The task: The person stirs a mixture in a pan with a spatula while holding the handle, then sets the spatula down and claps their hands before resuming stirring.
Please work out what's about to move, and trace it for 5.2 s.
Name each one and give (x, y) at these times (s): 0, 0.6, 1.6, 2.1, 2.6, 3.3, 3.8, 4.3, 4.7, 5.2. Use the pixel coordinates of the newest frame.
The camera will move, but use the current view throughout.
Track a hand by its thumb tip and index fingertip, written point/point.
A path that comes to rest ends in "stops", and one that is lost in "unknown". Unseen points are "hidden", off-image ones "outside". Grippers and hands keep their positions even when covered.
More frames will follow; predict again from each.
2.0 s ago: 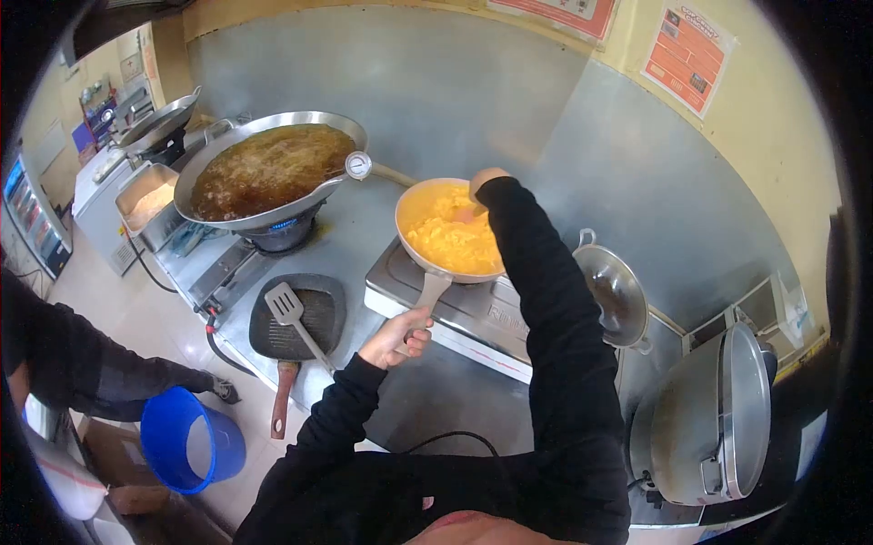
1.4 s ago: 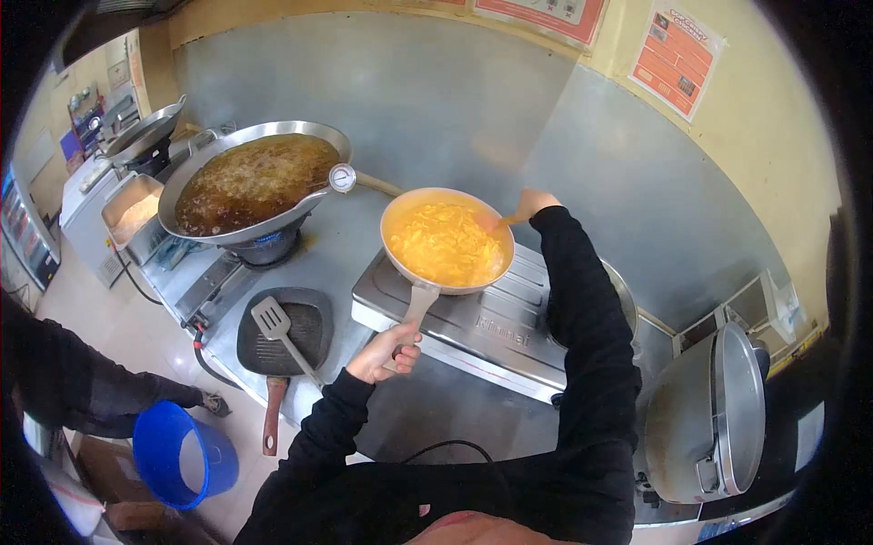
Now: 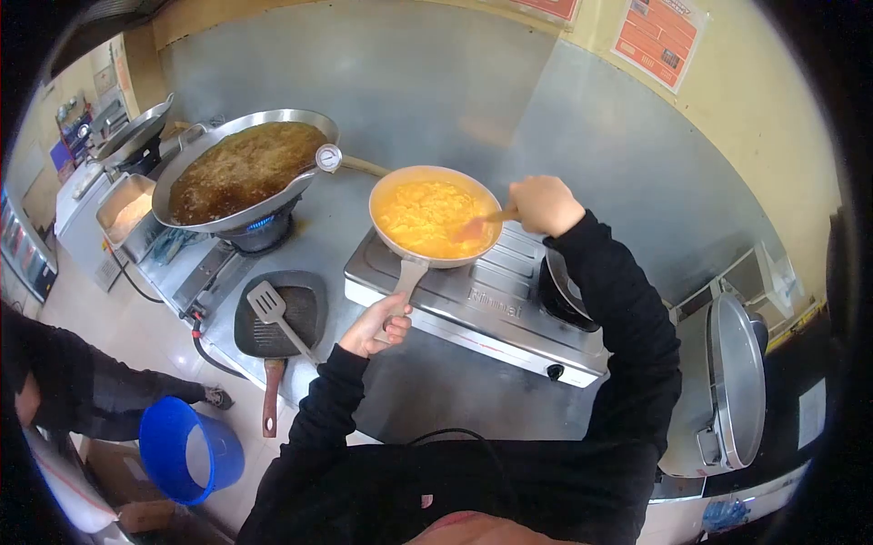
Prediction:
pink spatula with wooden handle: (494, 218) (475, 191) (473, 233) (479, 195) (457, 238) (489, 244) (475, 193) (424, 235) (475, 191) (475, 177)
right hand: (526, 211)/(522, 208) (488, 190)/(493, 184) (485, 224)/(498, 232) (512, 199)/(508, 198) (479, 252)/(455, 234) (515, 250)/(513, 248) (480, 196)/(500, 187) (430, 241)/(436, 234) (488, 191)/(504, 189) (483, 175)/(498, 178)

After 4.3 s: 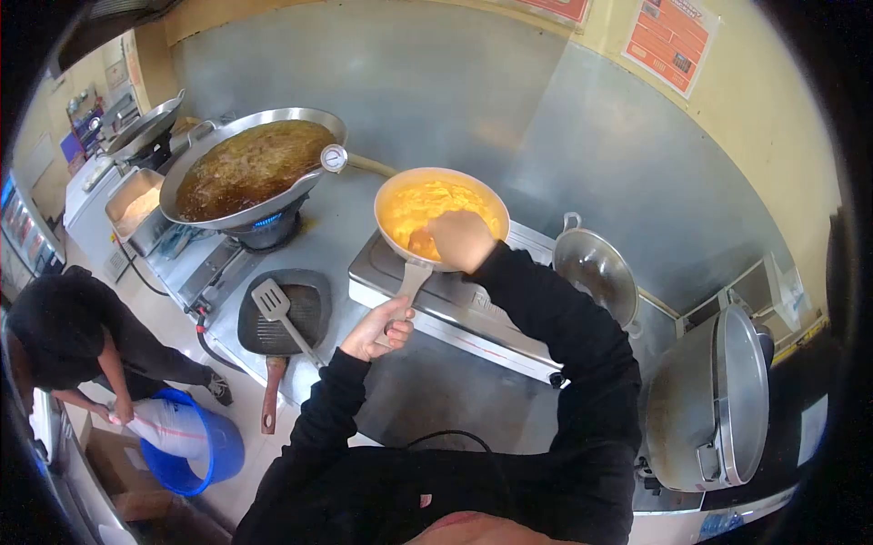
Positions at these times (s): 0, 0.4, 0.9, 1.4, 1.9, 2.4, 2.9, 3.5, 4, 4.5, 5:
pink spatula with wooden handle: (427, 238) (480, 195) (482, 180) (449, 213) (462, 223) (464, 247) (474, 206) (476, 211) (484, 187) (492, 232) (474, 205)
right hand: (433, 245)/(439, 238) (493, 195)/(509, 193) (490, 178)/(505, 182) (491, 211)/(465, 209) (478, 229)/(465, 222) (490, 253)/(485, 247) (500, 207)/(512, 196) (501, 217)/(498, 213) (500, 194)/(504, 188) (502, 223)/(520, 222) (520, 200)/(495, 192)

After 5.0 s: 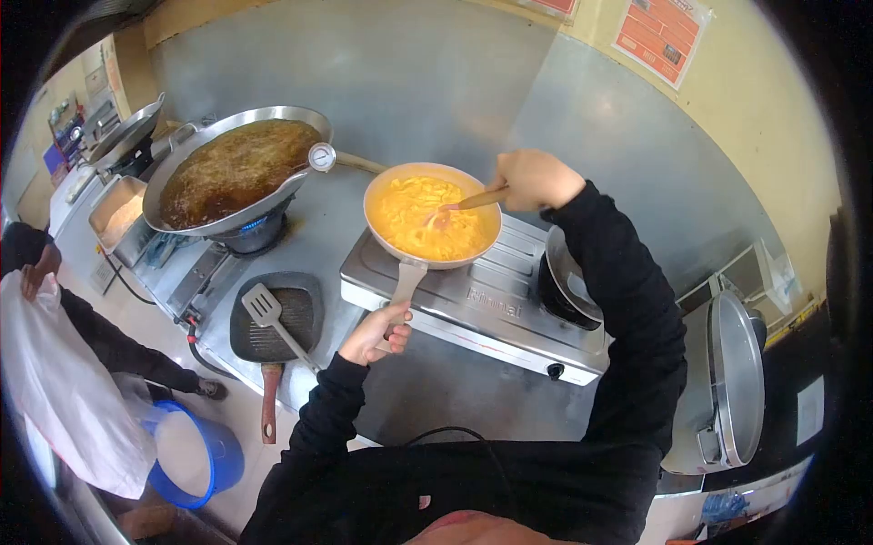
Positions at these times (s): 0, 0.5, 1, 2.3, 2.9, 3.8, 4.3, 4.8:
pink spatula with wooden handle: (472, 202) (430, 231) (451, 204) (471, 209) (438, 198) (503, 187) (463, 181) (470, 248)
right hand: (519, 196)/(493, 188) (462, 240)/(448, 232) (455, 203)/(477, 203) (488, 191)/(497, 195) (465, 206)/(461, 201) (514, 190)/(545, 200) (479, 184)/(476, 182) (501, 274)/(469, 241)

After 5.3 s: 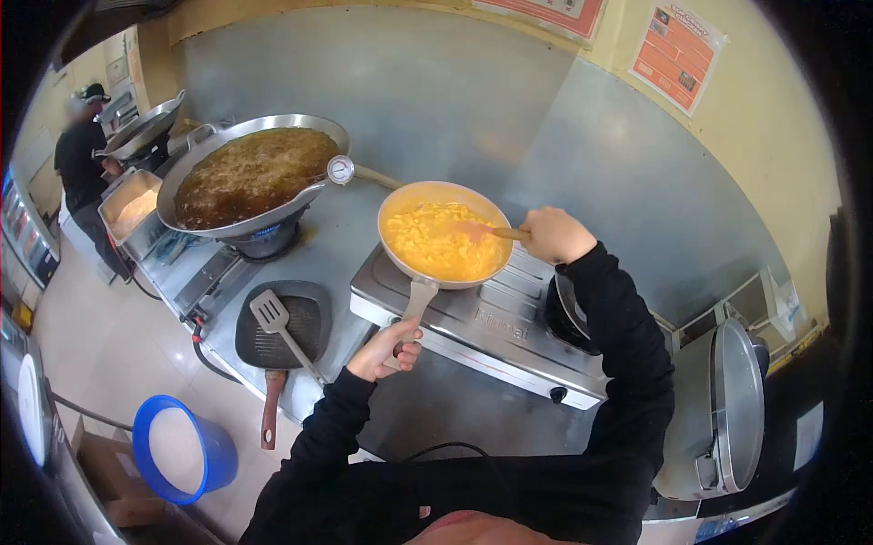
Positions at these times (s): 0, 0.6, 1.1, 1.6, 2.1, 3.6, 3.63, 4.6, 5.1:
pink spatula with wooden handle: (499, 232) (473, 226) (486, 272) (486, 232) (454, 243) (465, 258) (466, 267) (500, 222) (478, 251)
right hand: (523, 236)/(529, 236) (490, 227)/(494, 234) (523, 296)/(501, 268) (518, 240)/(513, 236) (474, 251)/(472, 249) (493, 256)/(496, 250) (486, 262)/(490, 256) (505, 222)/(510, 226) (508, 270)/(480, 237)

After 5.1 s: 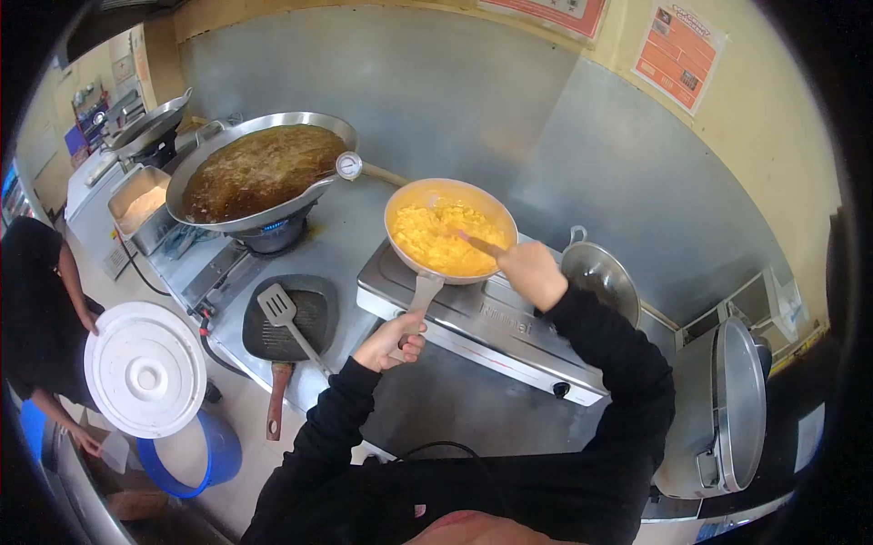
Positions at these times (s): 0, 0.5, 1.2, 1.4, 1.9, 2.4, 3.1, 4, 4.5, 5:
pink spatula with wooden handle: (482, 245) (482, 222) (485, 220) (470, 222) (470, 260) (469, 270) (466, 264) (466, 223) (439, 251) (459, 219)
right hand: (511, 264)/(483, 232) (506, 229)/(504, 221) (494, 224)/(505, 228) (493, 234)/(469, 212) (485, 280)/(472, 255) (493, 279)/(482, 273) (485, 265)/(488, 263) (473, 219)/(482, 219) (457, 260)/(443, 247) (488, 223)/(488, 219)

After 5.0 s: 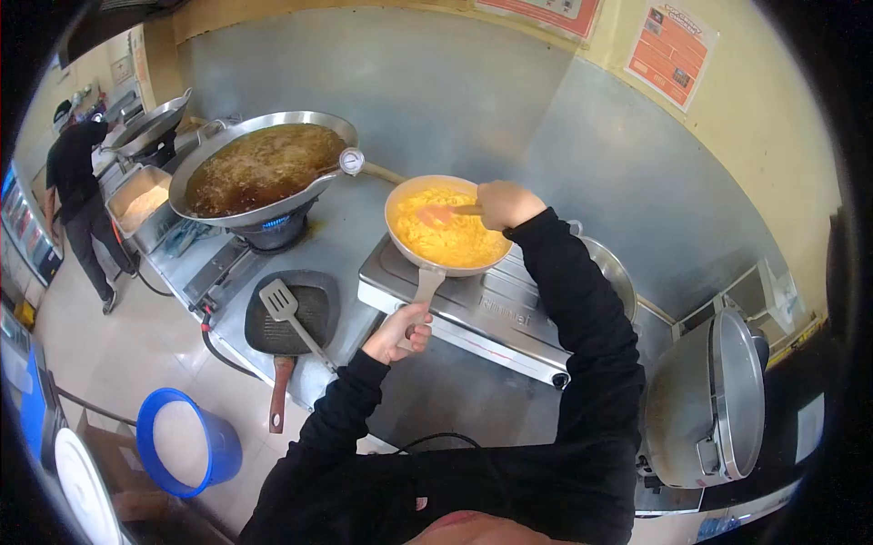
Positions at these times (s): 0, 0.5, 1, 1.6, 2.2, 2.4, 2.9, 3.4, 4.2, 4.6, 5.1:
pink spatula with wooden handle: (460, 210) (457, 258) (462, 192) (449, 237) (449, 220) (445, 210) (441, 236) (429, 247) (464, 254) (482, 214) (475, 227)
right hand: (487, 213)/(488, 210) (470, 267)/(463, 254) (485, 200)/(485, 197) (463, 240)/(450, 240) (460, 226)/(463, 220) (458, 213)/(457, 208) (455, 245)/(445, 241) (442, 260)/(448, 257) (478, 267)/(472, 263) (506, 214)/(507, 211) (489, 229)/(494, 228)

